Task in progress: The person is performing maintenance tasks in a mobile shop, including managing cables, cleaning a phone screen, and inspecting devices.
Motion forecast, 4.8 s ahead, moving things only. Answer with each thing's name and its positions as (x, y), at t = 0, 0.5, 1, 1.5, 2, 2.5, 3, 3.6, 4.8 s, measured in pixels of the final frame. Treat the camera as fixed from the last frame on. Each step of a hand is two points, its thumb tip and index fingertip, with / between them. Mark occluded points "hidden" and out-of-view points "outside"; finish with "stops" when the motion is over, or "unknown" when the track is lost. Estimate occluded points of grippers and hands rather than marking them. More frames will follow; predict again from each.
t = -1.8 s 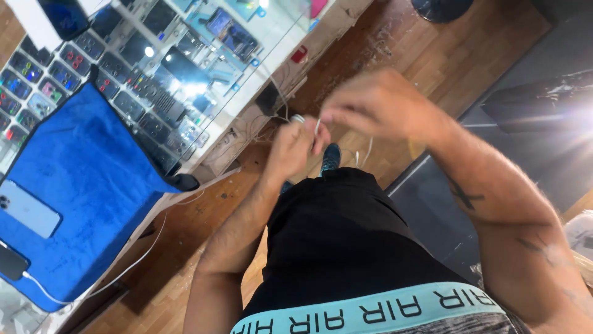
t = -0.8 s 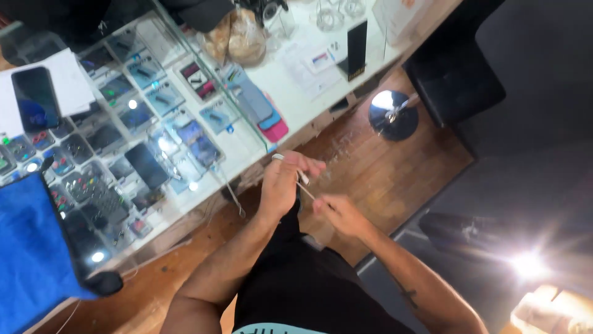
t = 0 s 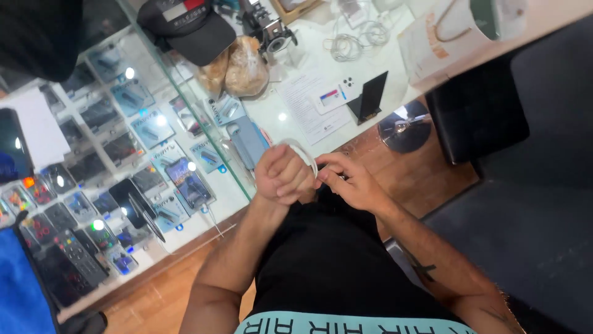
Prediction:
white charging cable: (306, 156) (342, 121) (362, 107) (368, 93) (360, 110) (354, 115) (354, 110) (351, 119) (341, 125)
left hand: (284, 144)/(271, 173) (319, 106)/(313, 142) (346, 99)/(345, 135) (370, 80)/(379, 120) (351, 96)/(346, 130) (332, 104)/(332, 137) (343, 102)/(344, 134) (336, 110)/(337, 135) (323, 109)/(325, 113)
right hand: (322, 170)/(313, 157) (356, 135)/(346, 128) (361, 126)/(364, 130) (369, 104)/(363, 86) (380, 103)/(372, 98) (364, 111)/(363, 106) (364, 118)/(361, 105) (356, 134)/(350, 116) (359, 139)/(354, 127)

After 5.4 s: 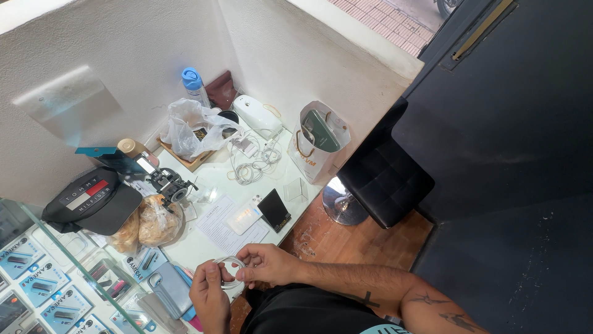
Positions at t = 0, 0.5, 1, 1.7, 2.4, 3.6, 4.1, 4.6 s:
left hand: (211, 264)/(224, 269) (208, 265)/(221, 263) (204, 268)/(210, 266) (202, 269)/(208, 264) (203, 268)/(209, 265) (202, 267)/(207, 269) stops
right hand: (237, 276)/(238, 265) (236, 276)/(234, 268) (235, 273)/(232, 266) (234, 270)/(231, 266) (236, 269)/(234, 265) (236, 269)/(231, 257) stops

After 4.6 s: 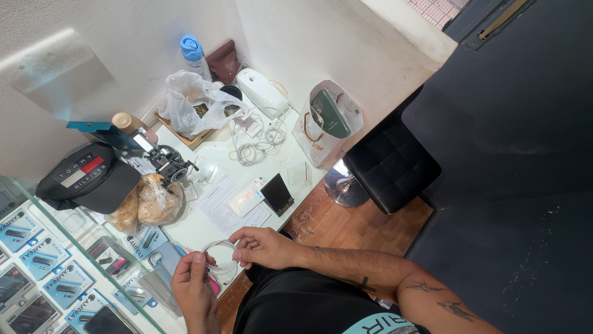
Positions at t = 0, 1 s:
white charging cable: (221, 257) (229, 145)
left hand: (200, 255)/(205, 256) (199, 270)/(203, 266)
right hand: (236, 257)/(230, 244) (244, 154)/(245, 143)

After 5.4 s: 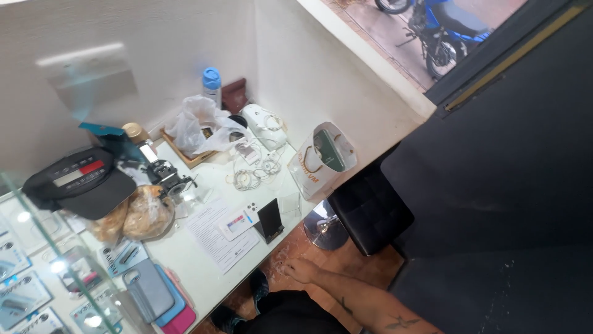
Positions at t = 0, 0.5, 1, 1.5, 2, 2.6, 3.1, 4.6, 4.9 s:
right hand: (284, 268)/(289, 275) (279, 290)/(278, 294) (276, 294)/(278, 294) (276, 284)/(277, 283) (260, 305)/(261, 301) outside outside unknown

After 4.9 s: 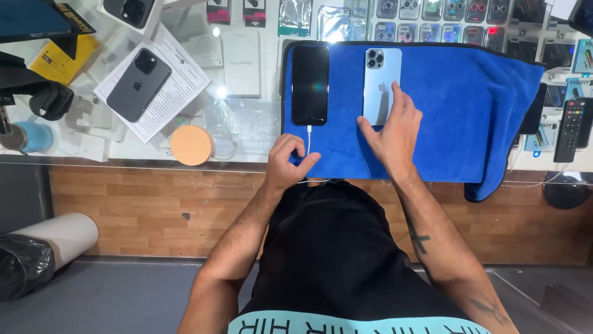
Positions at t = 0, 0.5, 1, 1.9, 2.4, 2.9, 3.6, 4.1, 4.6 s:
light blue iPhone: (382, 85) (349, 84) (348, 86) (352, 90) stops
left hand: (320, 151)/(300, 158) (316, 152)/(297, 162) (317, 151)/(298, 163) (218, 184)/(216, 197) (128, 121)/(97, 100) (135, 121)/(102, 92) (4, 123)/outside outside outside
right hand: (360, 118)/(396, 82) (331, 118)/(363, 79) (332, 127)/(362, 86) (361, 118)/(376, 117) (318, 140)/(328, 144) (232, 165)/(239, 160) (208, 187)/(214, 180) (201, 193)/(204, 186) (187, 196)/(187, 189)

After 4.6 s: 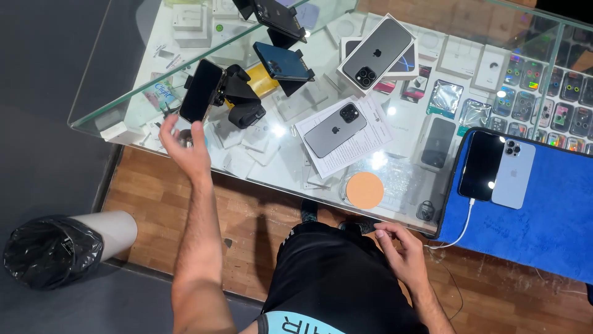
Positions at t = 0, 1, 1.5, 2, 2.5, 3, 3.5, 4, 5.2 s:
dark gray iPhone: (335, 130) (335, 130) (335, 130) (344, 124) (344, 219) (170, 251) outside outside outside
left hand: (195, 122)/(176, 116) (348, 172)/(339, 181) (332, 152)/(328, 130) (343, 145)/(346, 111) (354, 254)/(322, 212) (136, 290)/(147, 243) outside outside outside
right hand: (379, 234)/(375, 227) (370, 237)/(363, 230) (362, 248)/(354, 246) (399, 281)/(391, 272) (370, 266)/(363, 221) (197, 263)/(201, 217) (36, 222)/(39, 215) outside outside

